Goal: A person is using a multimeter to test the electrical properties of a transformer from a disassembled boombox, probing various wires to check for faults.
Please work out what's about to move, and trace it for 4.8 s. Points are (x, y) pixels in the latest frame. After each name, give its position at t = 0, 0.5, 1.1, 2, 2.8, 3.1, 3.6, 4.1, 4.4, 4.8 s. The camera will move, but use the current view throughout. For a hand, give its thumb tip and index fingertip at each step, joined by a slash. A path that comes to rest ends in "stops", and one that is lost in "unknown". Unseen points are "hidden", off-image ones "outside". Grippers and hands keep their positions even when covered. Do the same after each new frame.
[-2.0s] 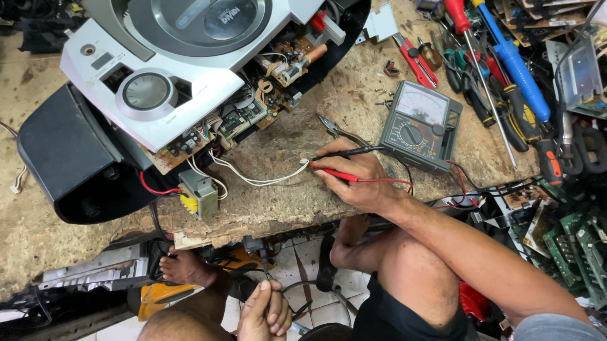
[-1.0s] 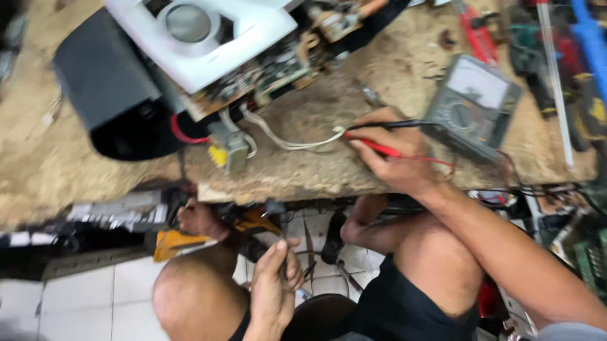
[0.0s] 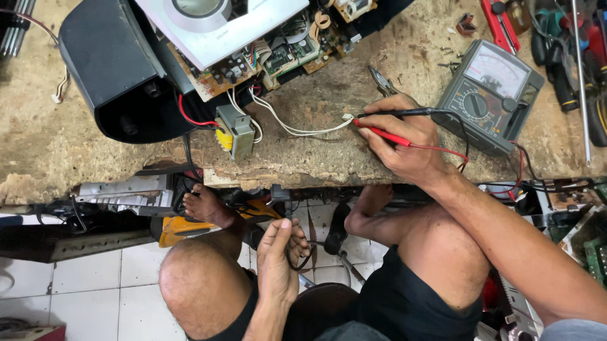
red multimeter probe: (389, 136) (394, 135) (393, 137) (393, 135) (392, 131) (395, 127) (408, 126) (379, 128) (363, 124) (335, 124)
black multimeter probe: (400, 112) (493, 87) (510, 87) (498, 86) (471, 96) (480, 80) (553, 63) (491, 92) (428, 103) (427, 77)
white wires with connector: (300, 133) (300, 133) (300, 133) (300, 133) (300, 133) (280, 118) (280, 125) (299, 126) stops
grey analog multimeter: (489, 96) (489, 96) (489, 96) (489, 96) (489, 96) (489, 96) (489, 96) (489, 96) (489, 94) (497, 105)
left hand: (287, 222)/(293, 223) (285, 224)/(291, 224) (274, 226)/(288, 222) (280, 223)/(291, 222) (348, 172)/(349, 148) (346, 124)/(349, 115) (351, 128)/(356, 111) (519, 103)/(498, 102) (478, 94)/(459, 89) (472, 102)/(463, 92)
right hand: (363, 125)/(360, 122) (372, 126)/(368, 118) (371, 129)/(370, 121) (371, 128)/(368, 120) (368, 126)/(364, 120) (370, 124)/(367, 118) (385, 121)/(383, 115) (391, 121)/(390, 108) (396, 125)/(397, 121) (410, 144)/(409, 147)

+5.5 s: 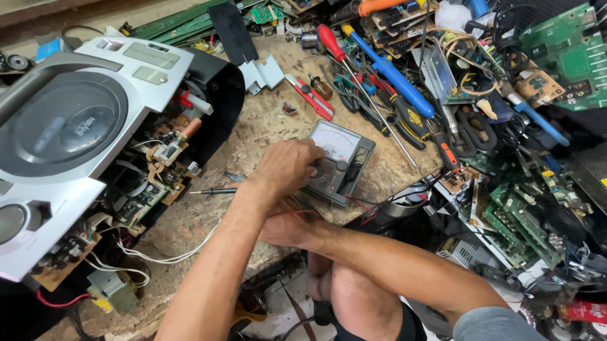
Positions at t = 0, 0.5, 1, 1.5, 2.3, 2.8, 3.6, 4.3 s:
red multimeter probe: (242, 222) (245, 222) (249, 230) (255, 223) (246, 228) (240, 231) (235, 242) (233, 244)
black multimeter probe: (220, 191) (220, 191) (240, 221) (263, 211) (251, 213) (243, 216) (236, 226) (234, 228)
white wires with connector: (171, 260) (211, 238) (167, 257) (220, 232) (214, 236) (210, 239) (211, 242) (209, 245)
left hand: (317, 170)/(319, 164) (191, 234)/(191, 220) (220, 226)/(228, 215) (219, 242)/(207, 214) (211, 240)/(210, 236) (206, 244)/(207, 237) (203, 254)/(209, 238) (203, 253)/(210, 240)
right hand: (288, 178)/(293, 186) (225, 226)/(220, 222) (226, 238)/(216, 232) (237, 229)/(230, 224) (224, 233)/(217, 227) (219, 238)/(211, 233) (216, 248)/(208, 244) (214, 249)/(206, 246)

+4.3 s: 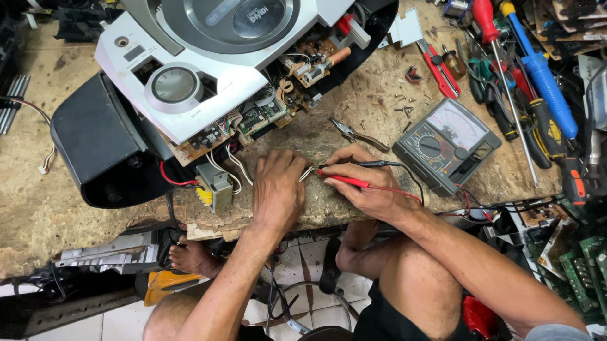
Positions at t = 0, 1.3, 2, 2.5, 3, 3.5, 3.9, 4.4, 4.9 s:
red multimeter probe: (348, 180) (344, 184) (346, 175) (353, 175) (355, 171) (357, 172) (353, 171) (354, 168) (355, 191)
black multimeter probe: (365, 164) (364, 165) (367, 156) (371, 157) (372, 153) (379, 153) (373, 151) (373, 150) (347, 162)
white wires with connector: (304, 174) (305, 176) (305, 177) (271, 188) stops
black power plug with cord: hidden hidden hidden hidden (267, 239) (265, 241) (266, 239) (268, 268) (305, 197)
left hand: (297, 180)/(310, 170) (300, 181)/(307, 173) (303, 183)/(309, 166) (289, 205)/(289, 191) (281, 276)/(296, 282) (281, 272)/(297, 277) (276, 269)/(297, 271) (272, 287)/(290, 300) (302, 223)/(309, 248)
right hand: (327, 178)/(322, 172) (325, 180)/(322, 173) (323, 175)/(321, 172) (327, 173)/(325, 169) (326, 170)/(327, 167) (329, 171)/(327, 167) (325, 169)/(322, 167) (327, 169)/(327, 165) (318, 186)/(301, 181)

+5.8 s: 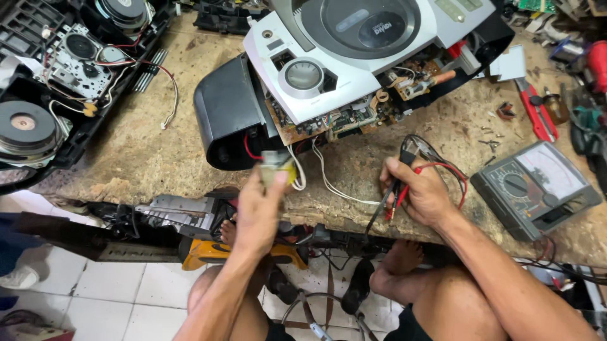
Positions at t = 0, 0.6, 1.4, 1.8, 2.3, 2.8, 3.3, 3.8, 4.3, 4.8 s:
red multimeter probe: (401, 196) (401, 194) (402, 193) (402, 195) (403, 195) (397, 188) (343, 194) (365, 157) (365, 158) (363, 164)
black multimeter probe: (411, 152) hidden hidden hidden hidden hidden (337, 161) (354, 132) (354, 136) (353, 138)
black power plug with cord: (407, 156) (407, 159) (407, 158) (408, 157) (409, 157) (384, 175) (325, 188) (350, 153) (350, 152) (349, 162)
small yellow and grey transformer: (278, 168) (271, 185) (282, 182) (289, 180) (298, 183) (305, 186) (299, 191) (311, 174) stops
silver and black boombox: (337, 76) (337, 76) (337, 76) (337, 76) (337, 76) (337, 76) (337, 76) (315, 56) (309, 54) (299, 77)
left hand: (288, 176)/(281, 163) (277, 184)/(275, 176) (304, 197)/(275, 171) (306, 200)/(280, 165) (321, 201)/(286, 174) (319, 205)/(293, 175) (229, 163)/(182, 118) (194, 78)/(200, 58) (187, 70)/(193, 54) (187, 59)/(173, 96)
right hand: (388, 158)/(383, 172) (390, 160)/(383, 175) (392, 161)/(383, 176) (393, 163)/(383, 177) (393, 161)/(382, 172) (361, 179)/(352, 160) (314, 189)/(314, 184) (329, 159)/(324, 161) (330, 161)/(325, 161) (326, 165)/(320, 163)

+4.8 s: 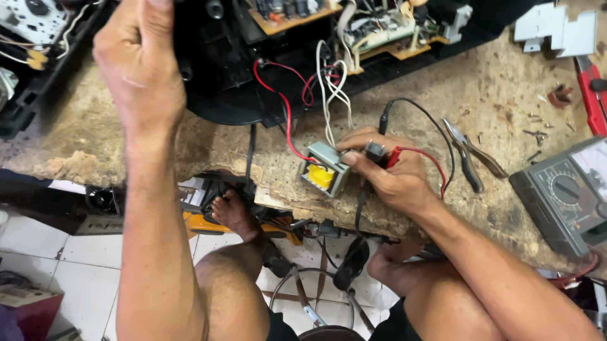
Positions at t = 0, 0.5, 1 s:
silver and black boombox: (322, 33) (320, 32) (333, 9)
left hand: outside/(143, 51) outside/(144, 44) outside

